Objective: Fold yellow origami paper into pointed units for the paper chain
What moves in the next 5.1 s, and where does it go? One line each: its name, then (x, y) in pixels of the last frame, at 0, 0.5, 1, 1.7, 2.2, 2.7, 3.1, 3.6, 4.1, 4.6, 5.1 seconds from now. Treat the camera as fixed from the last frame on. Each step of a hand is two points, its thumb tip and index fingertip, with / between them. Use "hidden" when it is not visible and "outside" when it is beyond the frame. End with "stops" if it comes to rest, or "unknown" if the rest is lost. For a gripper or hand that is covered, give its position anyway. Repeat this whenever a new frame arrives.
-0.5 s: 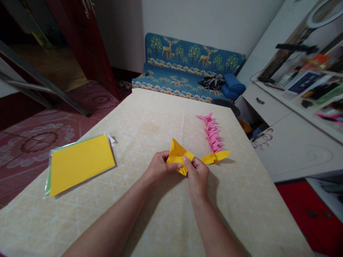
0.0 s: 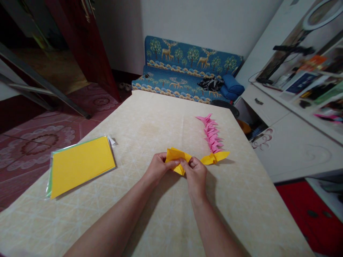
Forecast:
partly folded yellow origami paper: (178, 158) (172, 153) (173, 152) (174, 158) (175, 157) (169, 160) (170, 160) (168, 162) (175, 157) (174, 162) (178, 165)
left hand: (181, 162)/(181, 158) (175, 154)/(174, 152) (177, 154)/(176, 153) (166, 147)/(169, 157) (162, 145)/(163, 153) (158, 141)/(157, 149) (153, 137)/(158, 146) (162, 141)/(165, 146) (174, 154)/(172, 158) (176, 156)/(174, 161) (180, 160)/(178, 164)
right hand: (181, 159)/(184, 163) (178, 162)/(179, 157) (176, 160)/(178, 162) (183, 161)/(182, 164) (183, 161)/(183, 165) (173, 170)/(175, 171) (175, 169)/(175, 168) (168, 173)/(166, 171) (179, 160)/(177, 156) (179, 160)/(180, 165) (185, 158)/(183, 161)

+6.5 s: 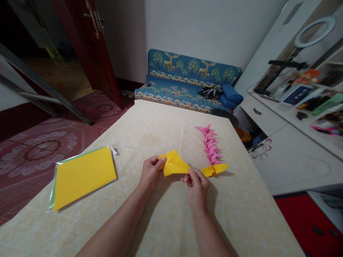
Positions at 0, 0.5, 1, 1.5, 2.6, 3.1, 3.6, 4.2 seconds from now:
partly folded yellow origami paper: (175, 163) (174, 167) (174, 172) (176, 180) (179, 186) (178, 189) (177, 194) (177, 192)
left hand: (167, 158)/(167, 161) (165, 158)/(164, 152) (174, 168)/(175, 164) (180, 174)/(180, 169) (181, 175)/(185, 171) (178, 170)/(178, 172) (179, 170)/(180, 176) (182, 169)/(183, 175)
right hand: (191, 170)/(188, 170) (189, 170)/(191, 167) (187, 172)/(187, 169) (189, 171)/(191, 167) (193, 168)/(188, 169) (187, 171)/(185, 173) (182, 174)/(181, 174) (184, 172)/(182, 170)

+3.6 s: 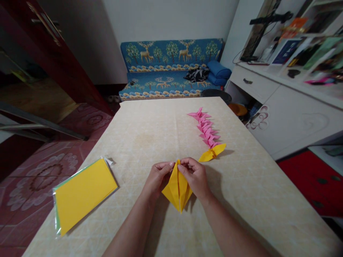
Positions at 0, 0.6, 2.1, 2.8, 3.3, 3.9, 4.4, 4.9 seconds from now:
partly folded yellow origami paper: (178, 187) (178, 185) (179, 191) (180, 191) (172, 171) (175, 157) (182, 158) (180, 158)
left hand: (175, 164)/(178, 168) (178, 161)/(181, 167) (180, 167)/(181, 169) (181, 166)/(181, 168) (162, 154)/(162, 157) (164, 156)/(163, 157) (167, 156)/(170, 162) (174, 161)/(174, 157)
right hand: (180, 166)/(179, 166) (181, 164)/(180, 162) (182, 163)/(181, 166) (187, 159)/(186, 170) (178, 166)/(179, 163) (178, 165)/(181, 152) (188, 158)/(194, 150) (188, 158)/(193, 151)

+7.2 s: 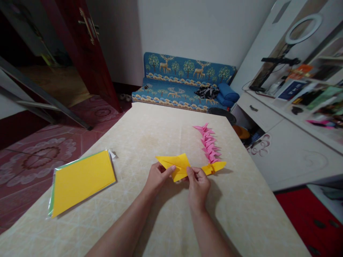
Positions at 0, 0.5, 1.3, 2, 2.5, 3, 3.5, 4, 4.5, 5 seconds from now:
partly folded yellow origami paper: (177, 166) (177, 166) (176, 164) (176, 172) (176, 172) (175, 171) (174, 173) (175, 174) stops
left hand: (176, 166)/(175, 167) (175, 165)/(176, 165) (175, 167)/(176, 167) (173, 164)/(176, 170) (173, 164)/(175, 171) (171, 161)/(172, 172) (170, 162)/(170, 172) (172, 163)/(174, 171) (171, 163)/(173, 170) (173, 166)/(174, 168)
right hand: (190, 168)/(188, 170) (180, 170)/(180, 170) (181, 169)/(179, 169) (183, 170)/(184, 176) (184, 170)/(184, 176) (184, 170)/(184, 176) (183, 172)/(184, 178) (182, 171)/(181, 174) (183, 171)/(182, 174) (183, 172)/(182, 176)

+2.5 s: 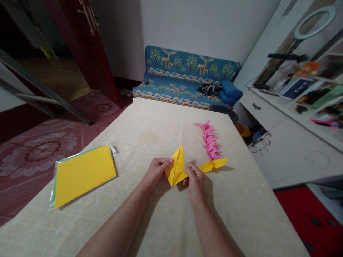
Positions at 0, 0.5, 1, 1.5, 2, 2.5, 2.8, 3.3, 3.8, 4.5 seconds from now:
partly folded yellow origami paper: (176, 168) (175, 167) (175, 169) (175, 170) (176, 170) (176, 172) (175, 173) (176, 169) (179, 181) (172, 184)
left hand: (174, 160)/(176, 167) (172, 156)/(173, 168) (171, 158)/(170, 168) (173, 159)/(175, 167) (172, 159)/(174, 166) (174, 162)/(175, 164) (175, 163)/(173, 164) (179, 167)/(175, 160) (184, 179)/(180, 165) (164, 188)/(173, 190)
right hand: (185, 167)/(185, 173) (184, 167)/(184, 172) (183, 168)/(184, 174) (183, 167)/(182, 170) (183, 167)/(183, 170) (184, 168)/(183, 172) (183, 168)/(182, 173) (183, 166)/(181, 167) (183, 167)/(183, 172) (192, 186)/(184, 187)

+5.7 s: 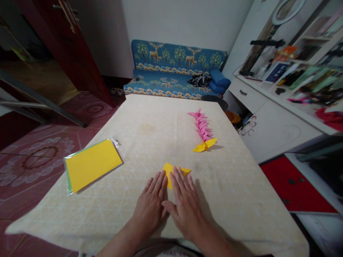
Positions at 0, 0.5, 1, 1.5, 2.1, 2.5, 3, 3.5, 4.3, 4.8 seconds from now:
partly folded yellow origami paper: (173, 174) (172, 176) (174, 174) (175, 172) (176, 163) (181, 169) (181, 173) (181, 178) (183, 168) (182, 164)
left hand: (170, 202)/(169, 179) (164, 205)/(162, 180) (174, 197)/(177, 178) (170, 195)/(175, 178) (178, 160)/(175, 161) (181, 165)/(180, 162) (182, 167)/(181, 169) (183, 171)/(181, 173) (180, 165)/(179, 170) (175, 161)/(177, 165)
right hand: (166, 200)/(171, 173) (184, 196)/(190, 172) (187, 195)/(193, 173) (166, 193)/(170, 171) (195, 165)/(196, 157) (184, 164)/(184, 163) (183, 167)/(183, 167) (183, 164)/(188, 170) (188, 161)/(187, 162) (190, 162)/(190, 159)

